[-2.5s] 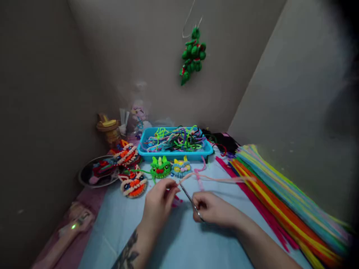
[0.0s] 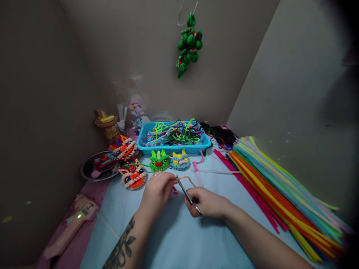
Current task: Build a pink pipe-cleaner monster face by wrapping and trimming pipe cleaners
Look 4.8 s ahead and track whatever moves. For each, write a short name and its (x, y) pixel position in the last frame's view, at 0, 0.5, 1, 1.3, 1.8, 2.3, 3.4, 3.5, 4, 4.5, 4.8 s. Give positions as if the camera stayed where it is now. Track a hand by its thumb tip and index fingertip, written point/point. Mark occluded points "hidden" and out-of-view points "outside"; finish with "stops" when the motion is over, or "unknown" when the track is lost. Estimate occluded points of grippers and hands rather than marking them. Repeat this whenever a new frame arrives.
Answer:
small metal scissors: (188, 197) (193, 191) (194, 188) (200, 184) (203, 184) (204, 188) (210, 174) (212, 175) (218, 177) stops
pink pipe-cleaner monster face: (173, 191) (168, 191) (173, 194) (177, 194) (180, 200) (181, 208) (167, 175) (165, 175) (162, 174) (177, 191) (183, 196)
peach pipe cleaner: (190, 180) (220, 188) (220, 188) (220, 188) (220, 188) (220, 188) (220, 188) (220, 188) (217, 190) (215, 214) (222, 221)
left hand: (173, 180)/(176, 183) (168, 176)/(170, 181) (169, 170)/(166, 172) (169, 169)/(168, 167) (173, 177)/(176, 180) (173, 181)/(169, 173) (162, 169)/(159, 160) (162, 169)/(158, 160) (158, 168)/(154, 160) (177, 185)/(172, 168) (178, 192)/(177, 169)
right hand: (191, 215)/(192, 211) (191, 208)/(198, 208) (179, 203)/(181, 196) (187, 196)/(188, 193) (191, 203)/(192, 198) (198, 210)/(192, 203) (218, 175)/(215, 177) (220, 173)/(218, 176) (177, 191)/(175, 177) (194, 176)/(191, 174) (191, 182)/(188, 183)

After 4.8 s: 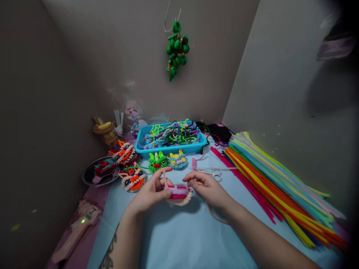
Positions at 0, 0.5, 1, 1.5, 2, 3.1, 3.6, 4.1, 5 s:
pink pipe-cleaner monster face: (179, 194) (178, 183) (180, 186) (179, 187) (180, 193) (187, 205) (188, 208) (187, 206) (186, 199)
peach pipe cleaner: (213, 214) (209, 210) (207, 205) (211, 219) (222, 219) (226, 227) hidden hidden (232, 236)
left hand: (173, 191)/(173, 169) (168, 176)/(163, 163) (179, 188)/(176, 190) (180, 189)/(175, 190) (180, 193)/(176, 194) (187, 209)/(183, 204) (187, 209)/(184, 205) (188, 206)/(182, 202) (182, 197)/(176, 166)
right hand: (186, 181)/(184, 182) (186, 186)/(185, 190) (206, 165)/(194, 166) (195, 174)/(194, 177) (194, 176)/(194, 182) (184, 197)/(189, 198) (182, 202)/(188, 203) (183, 199)/(186, 202) (186, 186)/(188, 190)

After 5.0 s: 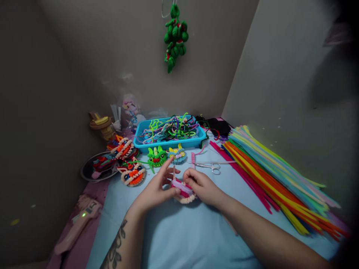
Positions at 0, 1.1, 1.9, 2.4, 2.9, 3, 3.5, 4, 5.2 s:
pink pipe-cleaner monster face: (185, 192) (181, 195) (181, 197) (182, 196) (182, 199) (182, 199) (180, 207) (179, 208) (180, 200)
peach pipe cleaner: (230, 226) (230, 226) (229, 223) (231, 219) (230, 218) (230, 218) hidden hidden hidden
left hand: (181, 190)/(175, 160) (185, 187)/(181, 170) (184, 185)/(180, 174) (185, 189)/(181, 178) (186, 191)/(182, 181) (185, 190)/(182, 181) (184, 193)/(181, 184) (184, 192)/(179, 183) (183, 188)/(179, 175)
right hand: (185, 179)/(186, 183) (183, 184)/(182, 186) (184, 191)/(186, 192) (189, 189)/(190, 188) (187, 191)/(185, 191) (189, 189)/(185, 185) (183, 194)/(186, 189) (181, 202)/(184, 189) (181, 185)/(188, 178)

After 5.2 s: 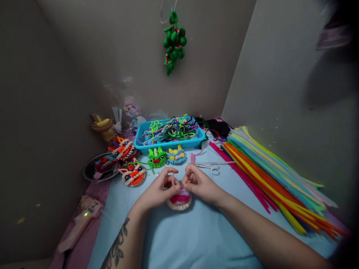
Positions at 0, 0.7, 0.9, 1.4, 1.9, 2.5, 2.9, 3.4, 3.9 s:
small metal scissors: (209, 167) (209, 167) (209, 167) (209, 167) (207, 170) (209, 172) (206, 172) (206, 163) (190, 197)
pink pipe-cleaner monster face: (179, 200) (180, 211) (180, 219) (175, 193) (176, 187) (168, 172) (160, 164) (163, 176) (173, 203)
peach pipe cleaner: hidden (211, 163) (205, 159) (189, 147) (193, 165) (183, 152) (132, 144) (159, 130) (199, 164)
left hand: (182, 188)/(179, 175) (187, 198)/(183, 187) (190, 210)/(186, 197) (178, 180)/(173, 182) (177, 182)/(173, 175) (162, 172)/(160, 162) (152, 168)/(152, 161) (160, 166)/(162, 169) (177, 186)/(175, 195)
right hand: (181, 185)/(188, 178) (188, 179)/(183, 184) (191, 178)/(185, 183) (215, 155)/(207, 155) (215, 172)/(217, 172) (221, 174)/(220, 177) (218, 175)/(218, 175) (209, 169)/(212, 169) (199, 211)/(192, 211)

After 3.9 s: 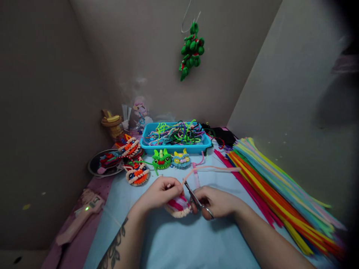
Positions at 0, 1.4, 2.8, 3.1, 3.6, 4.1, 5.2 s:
small metal scissors: (197, 202) (198, 204) (195, 203) (195, 199) (197, 204) (195, 196) (214, 169)
pink pipe-cleaner monster face: (178, 205) (173, 210) (172, 210) (175, 204) (176, 209) (178, 207) (176, 192)
peach pipe cleaner: (208, 169) (196, 183) (191, 192) hidden hidden hidden (197, 192)
left hand: (184, 189)/(180, 198) (180, 196)/(177, 202) (176, 197)/(173, 202) (182, 186)/(183, 180) (189, 195)/(180, 204) (187, 191)/(180, 201) (177, 174)/(176, 163)
right hand: (203, 218)/(196, 216) (201, 228)/(204, 221) (199, 221)/(204, 217) (199, 216)/(200, 217) (210, 236)/(192, 229) (204, 215)/(202, 222) (221, 175)/(219, 178)

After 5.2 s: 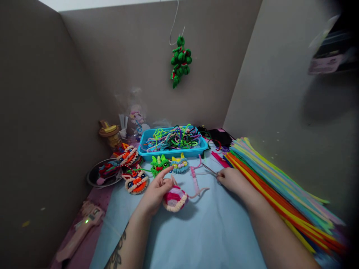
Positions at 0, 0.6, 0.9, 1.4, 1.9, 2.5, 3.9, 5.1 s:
pink pipe-cleaner monster face: (174, 199) (184, 205) (189, 191) (189, 203) (188, 202) (192, 215) (183, 181) (168, 175)
peach pipe cleaner: (195, 197) hidden hidden hidden hidden hidden hidden (187, 198)
left hand: (174, 180)/(174, 169) (185, 188)/(182, 176) (187, 191)/(182, 178) (191, 208)/(188, 188) (190, 207)/(187, 186) (193, 223)/(195, 200) (178, 182)/(180, 177) (166, 173)/(157, 169)
right hand: (219, 177)/(218, 181) (185, 198)/(183, 191) (194, 183)/(192, 179) (192, 184)/(191, 193) (198, 180)/(189, 183) (192, 191)/(192, 194) (192, 183)/(188, 185) (189, 186)/(189, 187)

